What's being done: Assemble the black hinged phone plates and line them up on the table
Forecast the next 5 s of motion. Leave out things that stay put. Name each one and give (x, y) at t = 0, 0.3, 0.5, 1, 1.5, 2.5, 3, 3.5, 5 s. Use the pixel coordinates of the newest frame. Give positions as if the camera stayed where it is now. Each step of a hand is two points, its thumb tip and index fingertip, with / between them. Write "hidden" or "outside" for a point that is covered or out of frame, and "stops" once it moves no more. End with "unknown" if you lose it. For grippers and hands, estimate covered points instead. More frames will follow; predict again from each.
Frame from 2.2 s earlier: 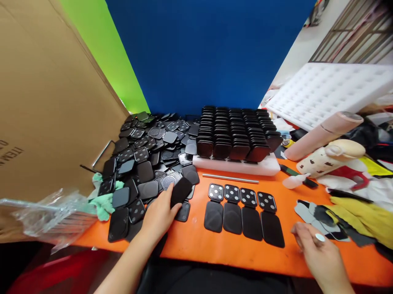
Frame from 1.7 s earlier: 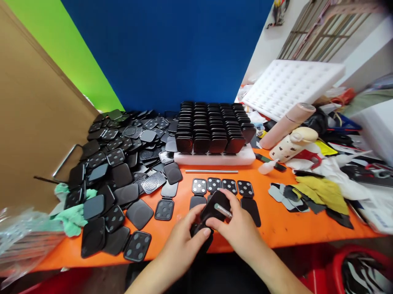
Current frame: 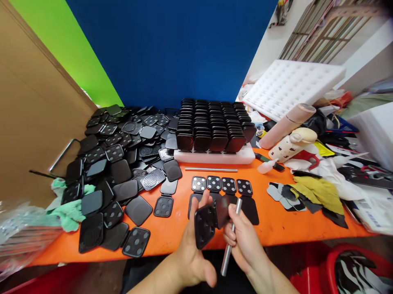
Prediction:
silver metal pen-shaped tool: (231, 238) (221, 222) (215, 212) (218, 223) (220, 229) (262, 240) (254, 237) (261, 244) (215, 225)
black hinged phone plate: (214, 219) (192, 207) (198, 216) (209, 217) (205, 223) (205, 219) (203, 216) (207, 218) (212, 232)
left hand: (215, 263)/(202, 198) (197, 207)/(203, 198) (201, 223)/(208, 207) (205, 239)/(208, 207) (201, 243)/(205, 207) (199, 239)/(205, 204) (204, 232)/(202, 203) (205, 236)/(205, 203) (197, 256)/(211, 219)

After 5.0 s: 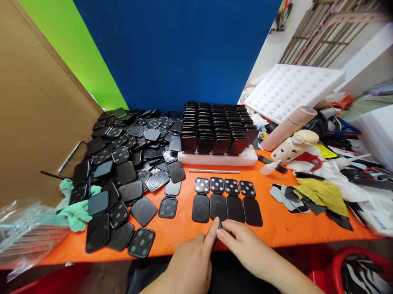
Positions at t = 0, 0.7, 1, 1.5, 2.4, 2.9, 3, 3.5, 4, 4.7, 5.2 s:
silver metal pen-shaped tool: (221, 225) (240, 260) (243, 265) (236, 257) (236, 273) (236, 250) (236, 249) (234, 239) (230, 242) (231, 239) (227, 225)
black hinged phone plate: (217, 233) (208, 226) (212, 235) (208, 219) (210, 233) (186, 204) (188, 205) (186, 202) stops
black hinged phone plate: (174, 166) (174, 166) (174, 166) (174, 166) (174, 166) (174, 166) (174, 166) (174, 166) (174, 166) (183, 178) (185, 217)
left hand: (202, 256)/(216, 220) (205, 235)/(217, 215) (202, 246)/(221, 228) (208, 225)/(215, 213) (208, 244)/(222, 235) (188, 184)/(190, 173) (189, 184)/(192, 173) (172, 201)/(171, 188) (174, 201)/(172, 188) (177, 171)/(184, 168) (183, 225)/(184, 194)
right hand: (219, 229)/(220, 242) (220, 219)/(216, 231) (220, 224)/(222, 242) (222, 213)/(217, 229) (216, 218)/(217, 233) (227, 211)/(226, 228) (228, 211)/(226, 227) (234, 206)/(229, 219) (232, 207)/(224, 219) (234, 208)/(226, 219) (229, 210)/(218, 216)

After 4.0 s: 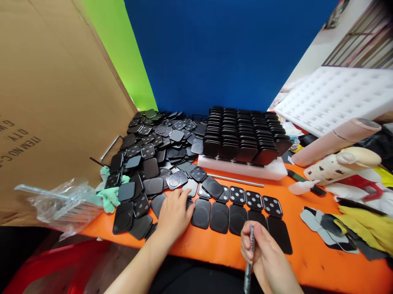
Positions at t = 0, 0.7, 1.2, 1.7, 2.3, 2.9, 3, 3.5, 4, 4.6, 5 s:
silver metal pen-shaped tool: (250, 260) (251, 257) (247, 240) hidden hidden (237, 248) (236, 247) (239, 255) (242, 263) (248, 273) (243, 269)
black hinged phone plate: (207, 182) (201, 180) (202, 220) (219, 221) (227, 231) (229, 231) (228, 230) (223, 238) (220, 233) (227, 249) (227, 248)
left hand: (191, 202)/(190, 189) (197, 173)/(203, 171) (200, 229)/(202, 197) (215, 236)/(225, 210) (211, 262)/(226, 221) (216, 262)/(226, 220) (217, 261)/(227, 219) (210, 274)/(225, 228) (220, 245)/(231, 226) (215, 262)/(242, 249) (220, 256)/(240, 244)
right hand: (255, 223)/(244, 233) (257, 223)/(246, 233) (251, 224)/(237, 228) (228, 220)/(221, 221) (225, 239)/(229, 253) (223, 243)/(220, 244) (222, 242)/(222, 251) (225, 239)/(226, 247) (231, 227)/(224, 242) (235, 238)/(236, 257) (233, 233)/(233, 252)

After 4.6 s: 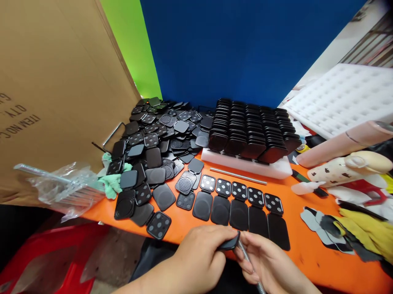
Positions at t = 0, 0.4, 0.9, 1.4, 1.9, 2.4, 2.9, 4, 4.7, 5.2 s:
silver metal pen-shaped tool: (251, 266) (246, 263) (247, 266) outside (264, 247) (298, 259) (323, 242) (329, 222) (388, 277) (328, 240)
black hinged phone plate: (230, 242) (229, 242) (226, 223) (241, 240) (241, 228) (276, 233) (303, 225) (300, 228) stops
left hand: (217, 253)/(246, 243) (223, 248)/(243, 238) (227, 225)/(234, 219) (234, 252)/(261, 248) (234, 205)/(231, 202) (263, 214)/(254, 196) (309, 280)/(304, 241) unknown
right hand: (239, 232)/(239, 251) (238, 227)/(236, 245) (230, 228)/(230, 243) (241, 225)/(239, 240) (246, 239)/(245, 244) (282, 245)/(284, 262) (309, 233)/(311, 244) (319, 215)/(312, 213) (365, 245)/(353, 249) (307, 227)/(300, 228)

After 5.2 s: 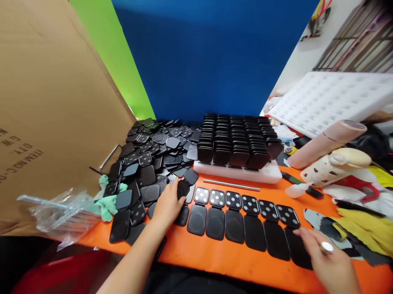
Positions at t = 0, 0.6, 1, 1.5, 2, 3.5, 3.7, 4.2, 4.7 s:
silver metal pen-shaped tool: (323, 246) (245, 237) (252, 245) (232, 226) hidden (243, 268) (241, 259) (237, 238) (255, 291)
black hinged phone plate with textured face: (186, 184) (215, 222) (214, 247) (223, 232) (228, 239) (221, 252) (228, 249) (228, 248) (225, 248)
left hand: (183, 196)/(179, 179) (205, 206)/(200, 201) (207, 228)/(226, 235) (223, 258)/(227, 223) (214, 267)/(229, 229) (225, 291)/(225, 230) (217, 284)/(228, 236) (226, 270)/(233, 234) (217, 258)/(239, 239)
right hand: (301, 233)/(296, 235) (230, 235)/(222, 226) (240, 238)/(231, 229) (237, 231)/(231, 232) (228, 247)/(235, 256) (232, 235)/(228, 249) (233, 239)/(235, 261) stops

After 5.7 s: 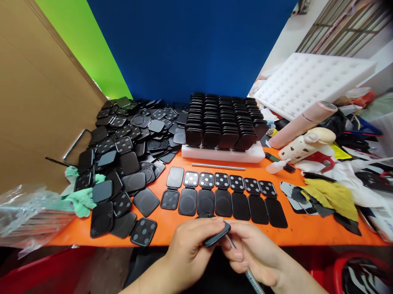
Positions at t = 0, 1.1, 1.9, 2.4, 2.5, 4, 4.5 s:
silver metal pen-shaped tool: (246, 268) (233, 205) (192, 176) (186, 166) (189, 176) hidden (213, 223)
black hinged phone plate with textured face: (216, 233) (203, 218) (172, 203) (182, 197) (183, 197) (171, 193) (171, 193)
black hinged phone plate: (173, 189) (171, 190) (141, 181) (159, 183) (161, 182) (195, 237) (207, 221)
left hand: (215, 238)/(229, 227) (176, 201)/(171, 184) (146, 186)/(149, 188) (165, 186)/(171, 184) (167, 186)/(173, 185) (203, 247)/(205, 234) (200, 241)/(208, 208)
right hand: (219, 222)/(219, 233) (217, 204)/(219, 212) (184, 181)/(190, 190) (183, 170)/(183, 179) (190, 178)/(185, 181) unknown

